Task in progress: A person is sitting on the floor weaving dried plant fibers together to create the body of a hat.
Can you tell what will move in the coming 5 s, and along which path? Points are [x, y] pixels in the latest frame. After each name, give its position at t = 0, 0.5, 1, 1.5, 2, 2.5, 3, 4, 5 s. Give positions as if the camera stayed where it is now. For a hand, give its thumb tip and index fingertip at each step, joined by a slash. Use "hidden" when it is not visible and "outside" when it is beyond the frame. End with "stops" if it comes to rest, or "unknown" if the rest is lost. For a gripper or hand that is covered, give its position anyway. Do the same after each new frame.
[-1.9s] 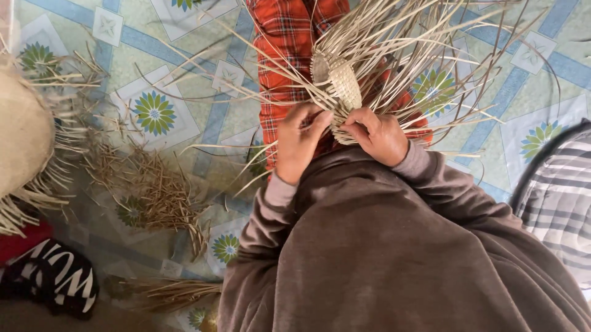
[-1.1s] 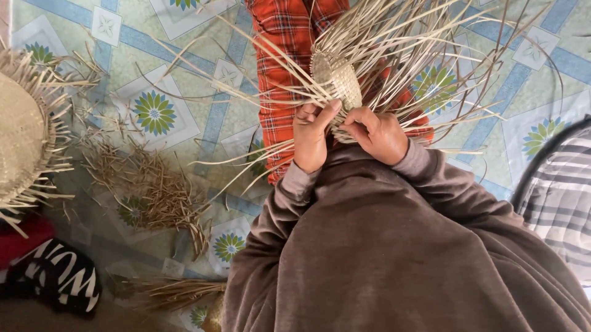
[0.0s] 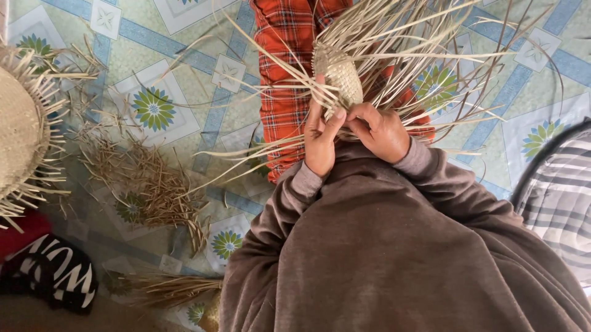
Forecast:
left hand: [346, 111]/[322, 80] [320, 116]/[317, 85] [236, 86]/[228, 62] [273, 101]/[251, 85] [342, 108]/[338, 99] [343, 103]/[337, 99] [334, 133]/[338, 124] [344, 119]/[339, 120] [342, 121]/[343, 121]
right hand: [349, 121]/[351, 114] [346, 121]/[349, 115] [349, 123]/[357, 115] [345, 121]/[355, 102] [345, 102]/[339, 90] [335, 288]/[326, 288] [347, 97]/[342, 76] [365, 111]/[354, 93] [353, 120]/[348, 118]

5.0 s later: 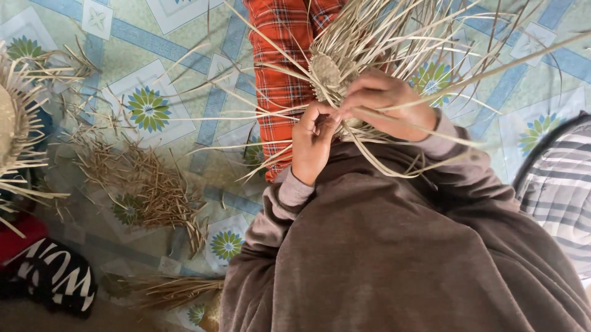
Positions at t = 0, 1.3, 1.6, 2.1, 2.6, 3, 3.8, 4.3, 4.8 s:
left hand: [338, 116]/[339, 116] [336, 110]/[335, 103] [345, 111]/[337, 102] [340, 107]/[339, 106] [345, 110]/[340, 107] [346, 108]/[337, 99] [340, 93]/[337, 94] [209, 38]/[210, 34] [315, 106]/[308, 104]
right hand: [349, 114]/[344, 113] [349, 102]/[346, 106] [338, 96]/[344, 90] [353, 109]/[354, 110] [348, 88]/[346, 91] [342, 102]/[354, 85] [350, 139]/[357, 135] stops

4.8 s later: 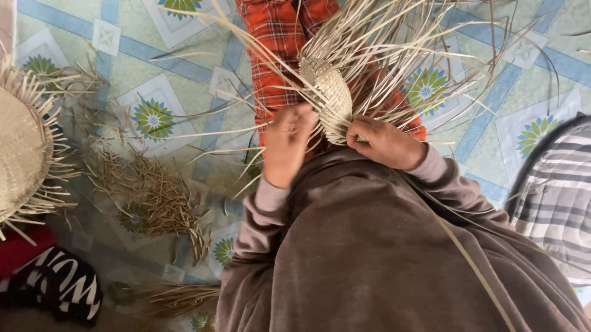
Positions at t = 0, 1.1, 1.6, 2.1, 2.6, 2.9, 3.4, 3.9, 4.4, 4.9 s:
left hand: [312, 113]/[305, 112] [327, 108]/[331, 107] [334, 107]/[329, 101] [329, 103]/[324, 96] [328, 102]/[327, 120] [315, 99]/[319, 114] [314, 117]/[308, 129] [322, 110]/[323, 115] [334, 117]/[337, 120] [337, 118]/[339, 116]
right hand: [351, 144]/[352, 141] [444, 110]/[440, 102] [337, 89]/[325, 83] [342, 98]/[345, 91] [341, 129]/[343, 82] [331, 132]/[318, 121] [327, 128]/[319, 107] [336, 129]/[338, 105] [348, 111]/[344, 114] [342, 111]/[343, 108]

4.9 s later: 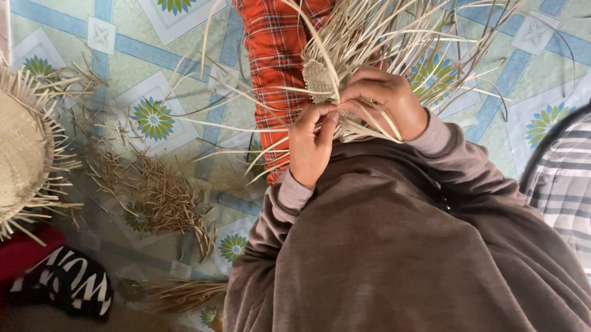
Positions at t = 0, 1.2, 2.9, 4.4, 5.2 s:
left hand: [336, 113]/[338, 111] [332, 107]/[335, 102] [345, 100]/[344, 110] [305, 135]/[307, 112] [327, 99]/[320, 102]
right hand: [341, 106]/[342, 103] [349, 112]/[346, 113] [362, 102]/[353, 90] [335, 130]/[328, 87] [332, 136]/[331, 91]

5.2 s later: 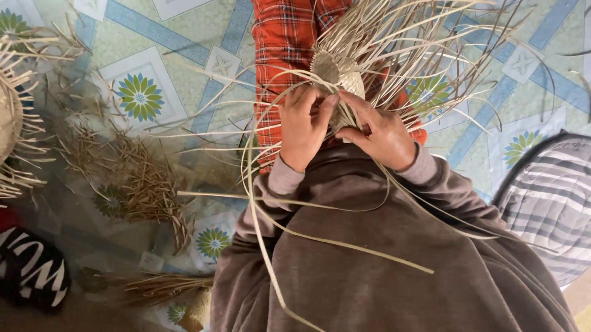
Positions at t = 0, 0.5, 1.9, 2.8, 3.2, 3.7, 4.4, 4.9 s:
small unfinished woven straw hat with long loose fibers: [340, 80] [338, 84] [340, 81] [335, 84] [323, 81] [339, 71] [334, 78] [333, 79]
left hand: [338, 98]/[328, 100] [337, 102]/[340, 107] [342, 110]/[339, 95] [344, 113]/[338, 98] [348, 112]/[333, 97] [343, 90]/[348, 91] [342, 95]/[325, 92] [343, 96]/[319, 80]
right hand: [336, 136]/[342, 90] [363, 103]/[356, 87] [342, 98]/[349, 84] [351, 88]/[339, 85] [345, 110]/[323, 101] [398, 98]/[401, 41] [346, 84]/[333, 83] [352, 91]/[339, 81]

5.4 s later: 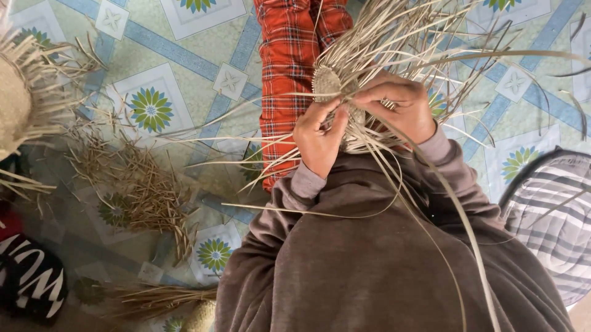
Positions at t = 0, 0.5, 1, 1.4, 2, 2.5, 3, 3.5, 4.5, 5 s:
left hand: [344, 103]/[341, 97] [336, 105]/[338, 117] [300, 144]/[310, 125] [249, 150]/[231, 125] [337, 106]/[340, 113] [341, 112]/[344, 112] [341, 112]/[344, 110] [349, 118]/[345, 112] [347, 102]/[349, 107] [349, 103]/[339, 94]
right hand: [360, 105]/[360, 102] [332, 128]/[341, 99] [344, 120]/[343, 95] [340, 124]/[352, 98] [360, 109]/[358, 101] [348, 101]/[345, 102] [351, 107]/[351, 107] [346, 102]/[351, 100] [491, 191]/[412, 174] [368, 99]/[358, 93]

